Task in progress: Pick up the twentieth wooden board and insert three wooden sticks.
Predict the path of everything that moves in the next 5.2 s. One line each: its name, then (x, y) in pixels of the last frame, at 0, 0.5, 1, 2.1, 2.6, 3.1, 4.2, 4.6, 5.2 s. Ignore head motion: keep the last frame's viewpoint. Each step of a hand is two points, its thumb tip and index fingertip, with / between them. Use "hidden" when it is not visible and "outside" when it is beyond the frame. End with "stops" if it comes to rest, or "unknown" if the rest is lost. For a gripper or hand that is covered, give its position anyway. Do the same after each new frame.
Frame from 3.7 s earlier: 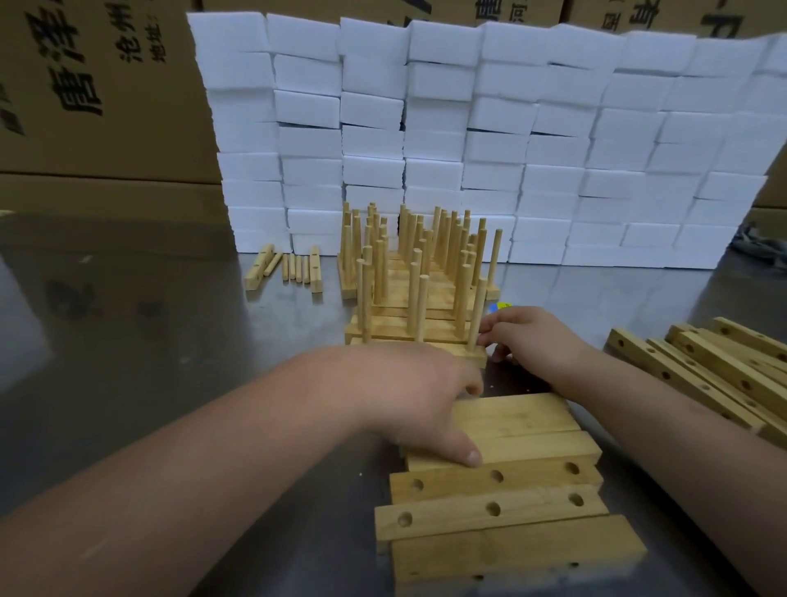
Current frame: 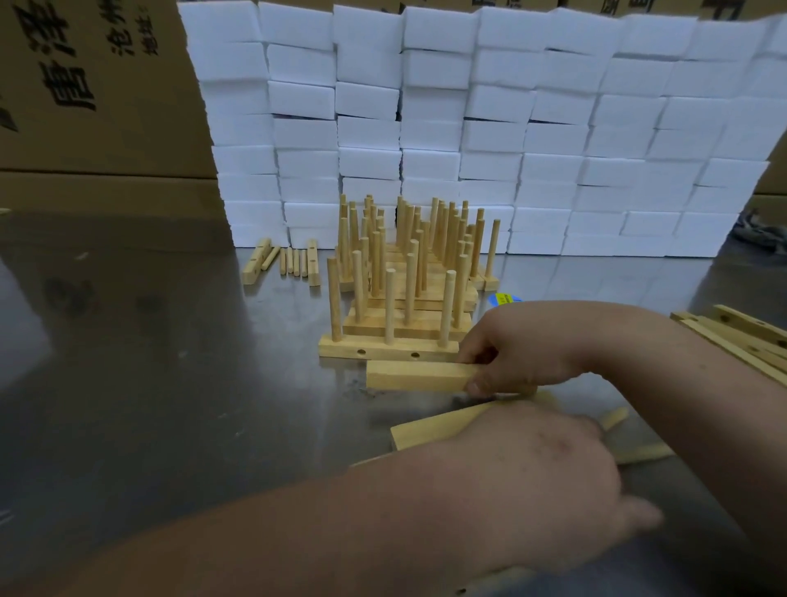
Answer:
wooden board with drilled holes: (445, 377) (429, 335) (494, 214) (518, 267) (514, 276) (509, 286) (491, 302) (490, 287) (494, 285)
round wooden stick: (641, 454) (597, 455) (536, 356) (417, 204) (410, 212) (413, 229) (406, 249) (391, 247) (386, 189)
right hand: (455, 389)/(469, 390) (444, 350)/(460, 352) (501, 218)/(476, 236) (479, 217)/(435, 198) (468, 217)/(435, 207) (461, 221)/(436, 229) (445, 240)/(424, 229) (457, 225)/(436, 213) (455, 227)/(423, 213)

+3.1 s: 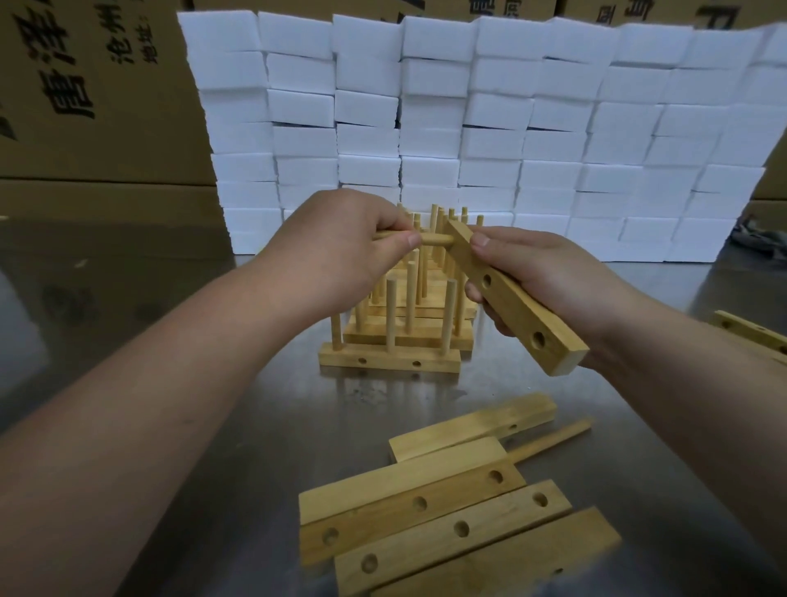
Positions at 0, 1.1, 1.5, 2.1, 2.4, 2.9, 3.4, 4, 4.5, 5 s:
wooden board with drilled holes: (512, 295) (493, 311) (492, 296) (496, 294) (501, 291) (511, 286) (507, 295) (500, 301) (533, 266) (517, 275)
round wooden stick: (414, 238) (407, 258) (392, 255) (387, 199) (399, 207) (410, 223) (415, 235) (420, 242) (461, 185) (439, 197)
left hand: (419, 225)/(423, 239) (409, 237)/(395, 268) (387, 236)/(402, 253) (380, 184)/(382, 183) (388, 198)/(384, 191) (409, 217)/(422, 213) (412, 222)/(407, 238) (414, 220)/(405, 231) (527, 413)/(500, 400) (531, 437)/(501, 426)
right hand: (462, 230)/(437, 238) (446, 249)/(426, 238) (458, 234)/(438, 222) (456, 236)/(425, 222) (465, 233)/(431, 220) (473, 225)/(438, 218) (468, 232)/(435, 223) (466, 240)/(436, 227) (523, 210)/(506, 204) (500, 221)/(484, 202)

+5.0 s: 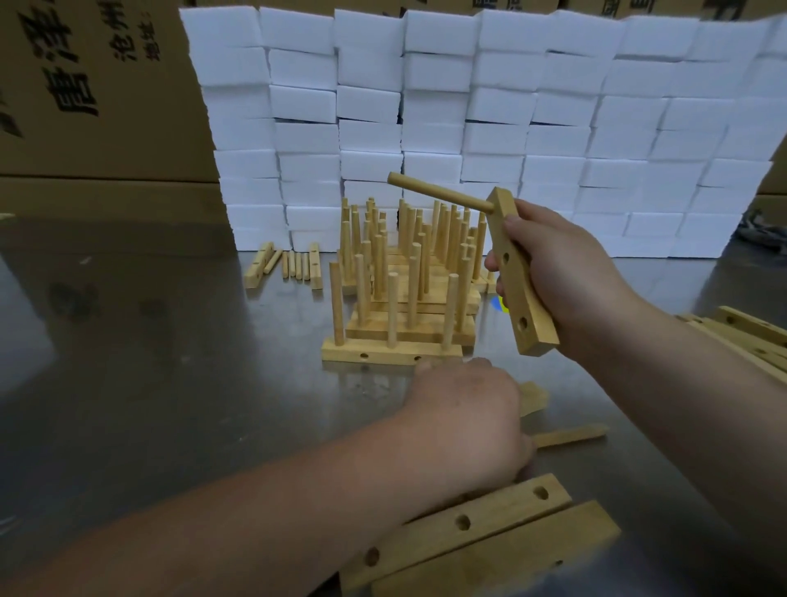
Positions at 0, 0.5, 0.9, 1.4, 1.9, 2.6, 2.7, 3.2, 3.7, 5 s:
wooden board with drilled holes: (519, 270) (559, 237) (547, 248) (550, 246) (556, 245) (556, 249) (553, 250) (521, 221) (528, 210) (509, 207)
round wooden stick: (440, 192) (487, 155) (475, 164) (487, 155) (490, 151) (488, 163) (485, 165) (461, 133) (476, 128) (436, 132)
round wooden stick: (566, 437) (495, 313) (500, 254) (508, 280) (511, 286) (516, 302) (517, 303) (484, 269) (476, 225) (465, 241)
left hand: (532, 431)/(502, 421) (464, 294)/(473, 301) (460, 225)/(482, 252) (488, 255)/(491, 279) (511, 276)/(510, 291) (514, 294)/(512, 329) (514, 288)/(521, 318) (483, 244)/(480, 273) (293, 145)/(330, 156) (281, 283)/(278, 289)
right hand: (502, 215)/(486, 196) (550, 182)/(533, 163) (538, 194)/(524, 178) (544, 196)/(523, 177) (551, 193)/(532, 169) (557, 191)/(536, 166) (555, 192)/(537, 166) (528, 199)/(505, 208) (537, 211)/(517, 208) (517, 209)/(493, 208)

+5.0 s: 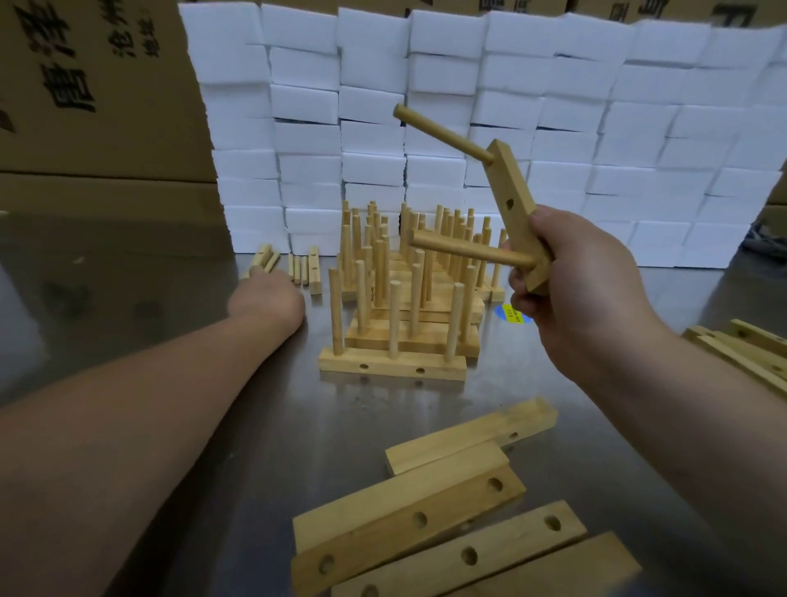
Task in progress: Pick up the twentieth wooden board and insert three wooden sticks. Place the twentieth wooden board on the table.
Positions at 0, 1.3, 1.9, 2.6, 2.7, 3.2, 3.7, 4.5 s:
wooden board with drilled holes: (519, 214) (514, 214) (485, 227) (476, 238) (477, 237) (480, 233) (480, 238) (442, 323)
round wooden stick: (444, 134) (445, 119) (385, 151) (376, 168) (379, 167) (380, 160) (387, 172) (336, 236)
round wooden stick: (473, 250) (462, 242) (442, 283) (441, 307) (440, 309) (439, 314) (446, 293) (527, 227)
round wooden stick: hidden (396, 177) (425, 218) (425, 231) (426, 231) (432, 229) (423, 223) (420, 232)
left hand: (279, 287)/(276, 293) (359, 186)/(382, 175) (399, 216)/(423, 191) (408, 222)/(419, 223) (411, 221)/(425, 224) (417, 211)/(429, 237) (428, 153)/(405, 218) (358, 324)/(350, 324)
right hand: (528, 217)/(502, 215) (514, 222)/(483, 189) (491, 232)/(450, 204) (480, 230)/(439, 203) (479, 228)/(441, 204) (485, 226)/(457, 195) (487, 229)/(453, 207) (471, 268)/(438, 329)

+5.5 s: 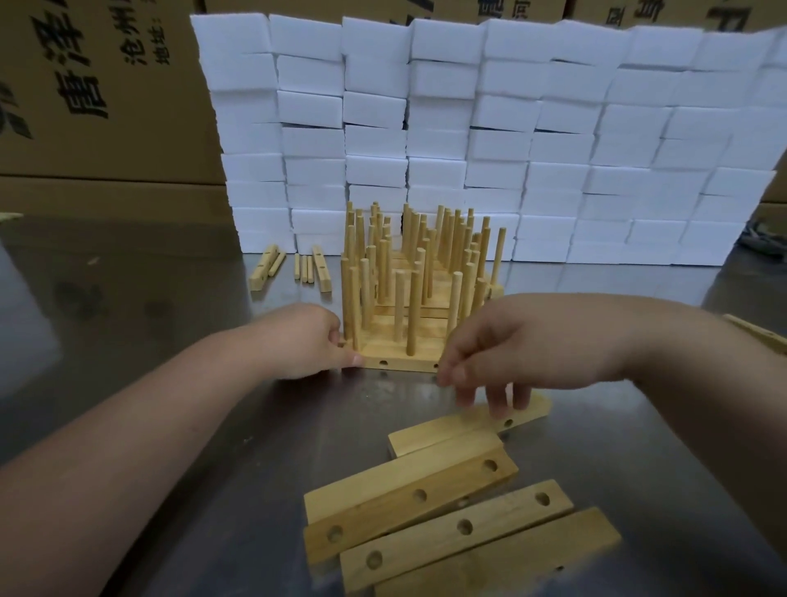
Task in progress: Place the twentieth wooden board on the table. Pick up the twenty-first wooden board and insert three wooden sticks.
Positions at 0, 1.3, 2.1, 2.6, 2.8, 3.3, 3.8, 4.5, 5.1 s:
wooden board with drilled holes: (469, 425) (457, 422) (437, 321) (458, 306) (460, 305) (458, 314) (507, 299) (532, 290) (531, 299)
round wooden stick: (296, 267) (296, 267) (296, 267) (292, 261) (291, 259) (287, 253) (279, 206) (441, 201) (449, 213)
round wooden stick: (304, 268) (304, 268) (304, 268) hidden hidden hidden (294, 211) (428, 189) (443, 200)
left hand: (364, 356)/(329, 354) (310, 322)/(293, 343) (300, 292)/(307, 263) (330, 263)/(320, 249) (324, 271)/(320, 275) (297, 283)/(293, 288) (285, 227)/(294, 232) (431, 194)/(434, 210) (448, 199)/(447, 221)
right hand: (441, 374)/(428, 390) (425, 443)/(409, 425) (413, 306)/(367, 279) (426, 276)/(379, 265) (429, 276)/(379, 259) (425, 281)/(376, 260) (468, 230)/(439, 247) (486, 210)/(443, 204) (480, 206)/(448, 199)

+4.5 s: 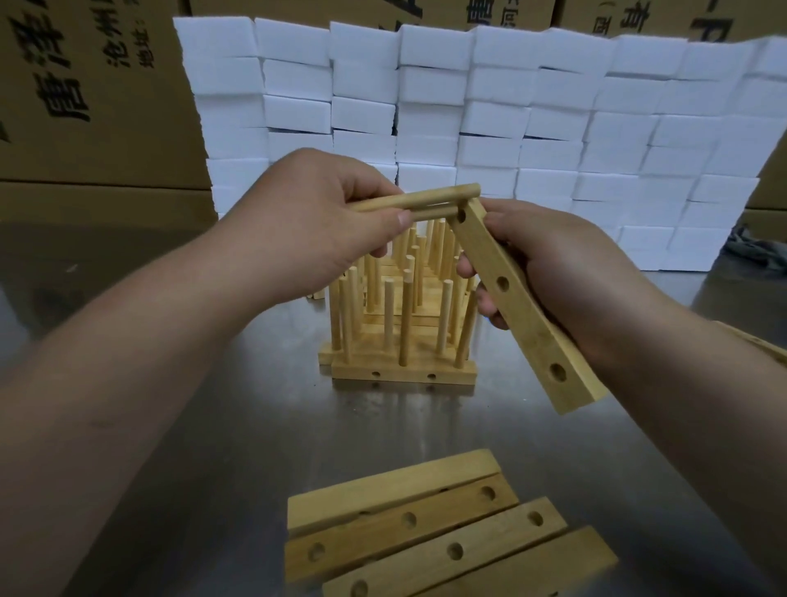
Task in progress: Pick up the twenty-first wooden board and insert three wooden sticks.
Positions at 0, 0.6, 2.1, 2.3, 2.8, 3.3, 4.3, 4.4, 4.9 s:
wooden board with drilled holes: (523, 302) (521, 311) (479, 223) (518, 198) (495, 199) (485, 207) (472, 219) (470, 228) (510, 209)
round wooden stick: (424, 214) (434, 227) (378, 167) (436, 127) (390, 128) (375, 130) (365, 164) (367, 169) (426, 120)
round wooden stick: (413, 198) (431, 210) (340, 116) (413, 117) (446, 202) (436, 207) (439, 224) (439, 229) (444, 183)
left hand: (418, 202)/(421, 219) (435, 208)/(434, 231) (331, 114)/(329, 173) (375, 140)/(406, 90) (426, 199)/(444, 191) (429, 199)/(417, 218) (428, 198)/(433, 245) (426, 203)/(428, 246) (288, 172)/(303, 202)
right hand: (474, 218)/(430, 213) (469, 215)/(436, 208) (482, 214)/(448, 215) (521, 189)/(492, 166) (500, 190)/(466, 161) (490, 197)/(450, 170) (478, 211)/(438, 197) (476, 217)/(439, 203) (518, 204)/(483, 205)

